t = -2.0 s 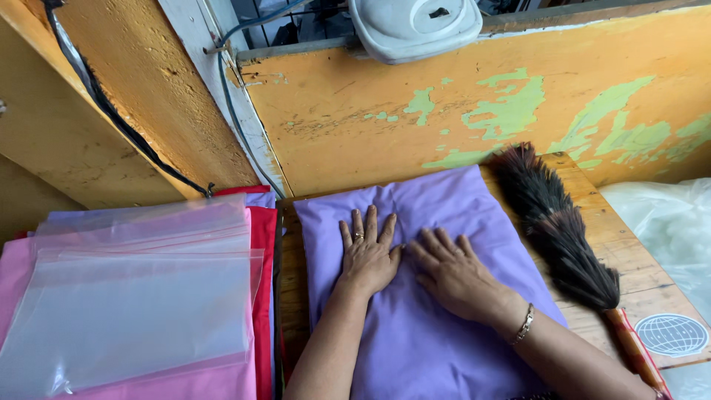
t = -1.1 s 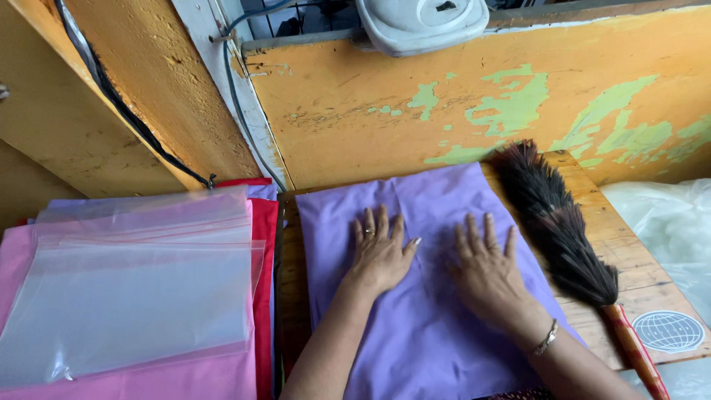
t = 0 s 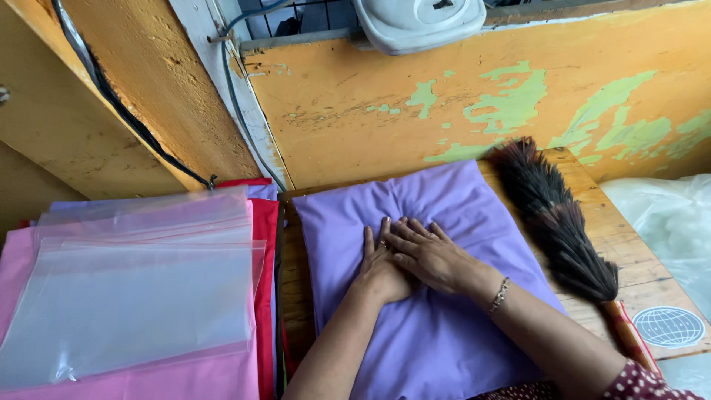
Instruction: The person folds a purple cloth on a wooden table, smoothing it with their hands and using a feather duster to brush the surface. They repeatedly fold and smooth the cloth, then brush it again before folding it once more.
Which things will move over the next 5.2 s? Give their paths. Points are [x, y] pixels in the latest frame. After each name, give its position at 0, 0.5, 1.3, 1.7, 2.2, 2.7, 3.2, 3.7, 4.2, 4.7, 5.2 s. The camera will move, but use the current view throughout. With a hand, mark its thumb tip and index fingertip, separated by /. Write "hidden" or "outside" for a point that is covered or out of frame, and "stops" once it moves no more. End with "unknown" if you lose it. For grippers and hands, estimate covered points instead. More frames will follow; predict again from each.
purple cloth: [422, 278] [421, 277] [427, 278] [451, 257] [450, 260] [450, 257] [446, 255] [443, 251] [440, 252] [433, 264] [435, 264]
left hand: [429, 277]/[417, 234] [422, 257]/[410, 226] [422, 253]/[410, 220] [426, 231]/[411, 207] [423, 243]/[404, 214] [427, 246]/[405, 215] [428, 243]/[405, 214] [431, 248]/[406, 214] [427, 236]/[401, 215] [408, 225]/[393, 203] [412, 236]/[398, 211]
right hand: [391, 256]/[382, 233] [428, 251]/[430, 222] [498, 227]/[493, 214] [440, 272]/[452, 240] [437, 315]/[422, 297] [397, 343]/[398, 324] [388, 337]/[376, 323] [374, 336]/[355, 325] [366, 344]/[359, 341] [414, 269]/[408, 241] [421, 324]/[417, 252]

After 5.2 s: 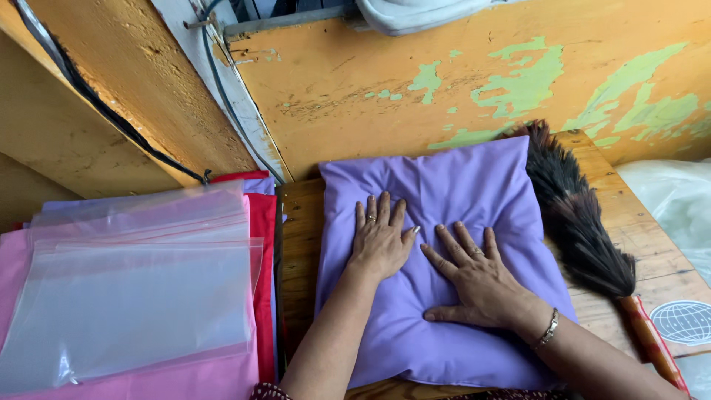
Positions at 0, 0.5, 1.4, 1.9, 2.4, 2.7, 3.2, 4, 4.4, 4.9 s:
purple cloth: [440, 258] [441, 253] [442, 260] [438, 257] [433, 283] [435, 282] [436, 280] stops
left hand: [415, 229]/[401, 201] [420, 222]/[400, 217] [416, 233]/[395, 230] [420, 237]/[396, 229] [403, 211]/[391, 214] [421, 216]/[406, 194] [418, 220]/[411, 204] [416, 227]/[414, 200] [416, 228]/[420, 206] [390, 214]/[361, 192]
right hand: [425, 321]/[420, 246] [382, 306]/[364, 285] [397, 350]/[390, 329] [361, 348]/[363, 288] [433, 254]/[418, 236] [426, 225]/[425, 200] [437, 217]/[445, 188] [453, 220]/[458, 189] [460, 205]/[468, 179] [456, 207]/[477, 180]

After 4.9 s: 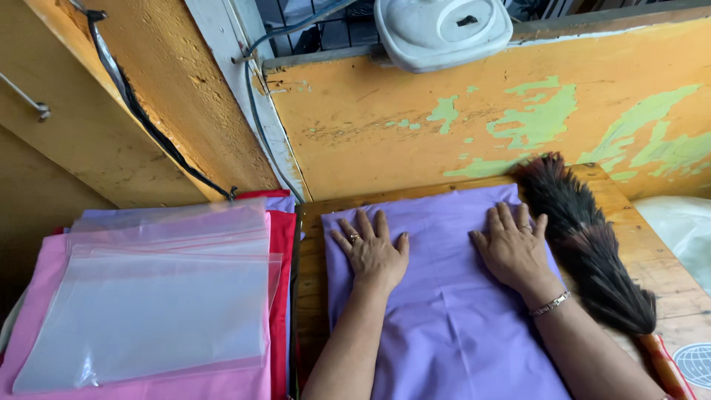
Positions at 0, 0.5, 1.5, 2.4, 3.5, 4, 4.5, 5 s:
feather duster: [607, 276] [607, 276] [594, 270] [590, 279] [595, 270] [484, 305] [492, 289] [563, 265]
left hand: [404, 238]/[376, 215] [414, 243]/[393, 219] [402, 296]/[375, 261] [431, 291]/[416, 256] [401, 247]/[378, 227] [400, 249]/[368, 217] [386, 244]/[353, 217] [372, 236]/[360, 220]
right hand: [469, 233]/[490, 208] [487, 234]/[501, 216] [496, 300]/[519, 260] [470, 271]/[464, 236] [610, 273]/[605, 254] [498, 310]/[472, 278] [520, 309]/[495, 263] [567, 269]/[564, 240]

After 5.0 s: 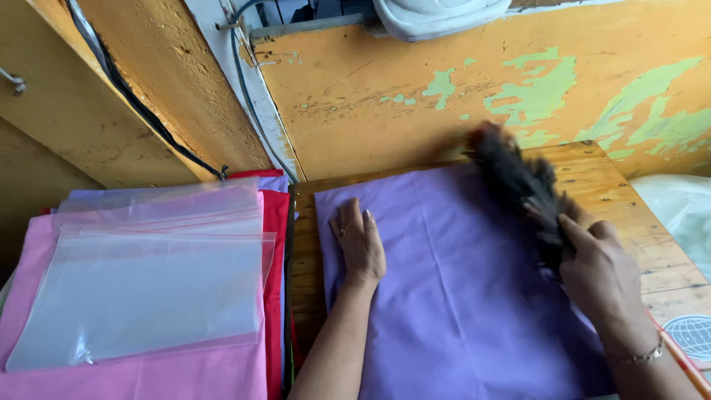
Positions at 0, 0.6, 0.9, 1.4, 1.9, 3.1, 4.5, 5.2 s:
purple cloth: [448, 283] [448, 283] [447, 282] [452, 279] [453, 251] [435, 265] stops
feather duster: [559, 239] [517, 266] [512, 251] [543, 232] [483, 264] [487, 244] [561, 255] [508, 248]
left hand: [367, 214]/[356, 199] [361, 216]/[354, 197] [365, 230]/[339, 212] [347, 231]/[346, 219] [364, 180]/[354, 171] [398, 218]/[384, 194] [406, 225]/[384, 198] [408, 226]/[386, 197]
right hand: [563, 244]/[560, 216] [538, 279]/[527, 245] [536, 263]/[520, 244] [541, 232]/[546, 238] [485, 266]/[461, 234] [500, 254]/[490, 228] [571, 248]/[566, 232] [517, 258]/[506, 232]

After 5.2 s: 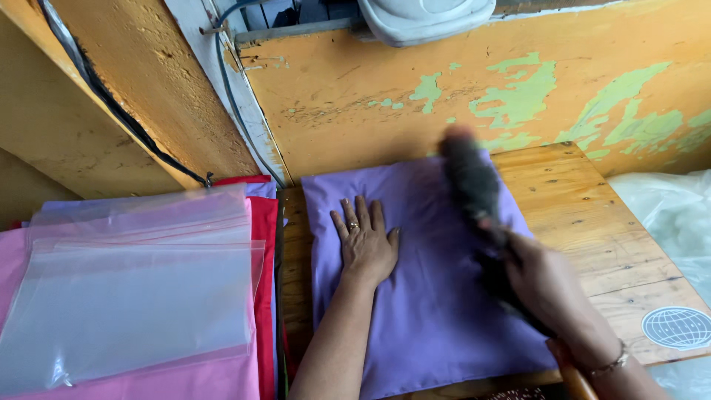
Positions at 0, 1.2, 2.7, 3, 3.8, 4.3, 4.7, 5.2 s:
feather duster: [498, 250] [534, 247] [509, 242] [427, 295] [480, 278] [435, 303] [544, 227] [530, 213]
left hand: [398, 230]/[376, 202] [394, 225]/[373, 202] [369, 209]/[342, 195] [361, 210]/[333, 196] [367, 209]/[341, 197] [354, 246]/[349, 225] [351, 231]/[306, 210] [341, 221]/[337, 202]
right hand: [505, 259]/[494, 234] [541, 257]/[544, 249] [508, 246]/[506, 224] [448, 293]/[434, 262] [500, 289]/[487, 253] [459, 317]/[440, 279] [541, 230]/[536, 218] [517, 213]/[518, 198]

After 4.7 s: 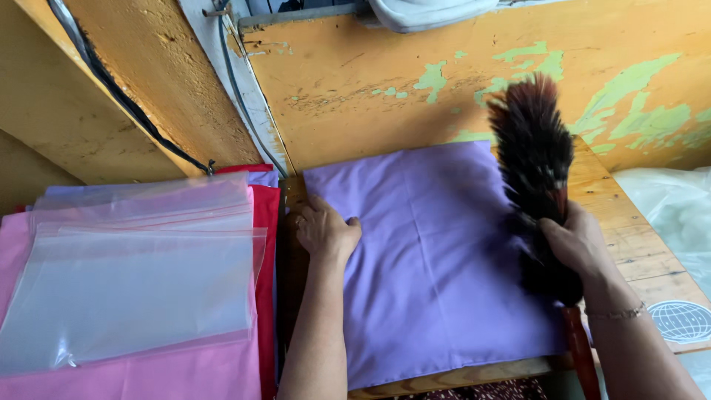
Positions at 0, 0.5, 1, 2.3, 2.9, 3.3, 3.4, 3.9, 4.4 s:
purple cloth: [433, 258] [434, 248] [428, 206] [426, 213] [426, 213] [415, 246] [420, 265] [434, 264] [434, 264]
feather duster: [549, 220] [535, 206] [465, 259] [558, 257] [534, 257] [527, 240] [526, 240] [462, 261] [449, 263]
left hand: [354, 220]/[309, 198] [344, 210]/[341, 190] [360, 186]/[356, 174] [392, 224]/[378, 197] [416, 230]/[386, 201] [429, 279]/[434, 276] [442, 301]/[445, 300] [396, 219]/[364, 194] [395, 227]/[376, 201]
right hand: [545, 223]/[541, 211] [522, 205]/[523, 191] [469, 256]/[470, 236] [564, 256]/[562, 253] [547, 258]/[543, 252] [530, 244]/[527, 218] [528, 242]/[526, 219] [479, 256]/[467, 233] [469, 260]/[457, 243]

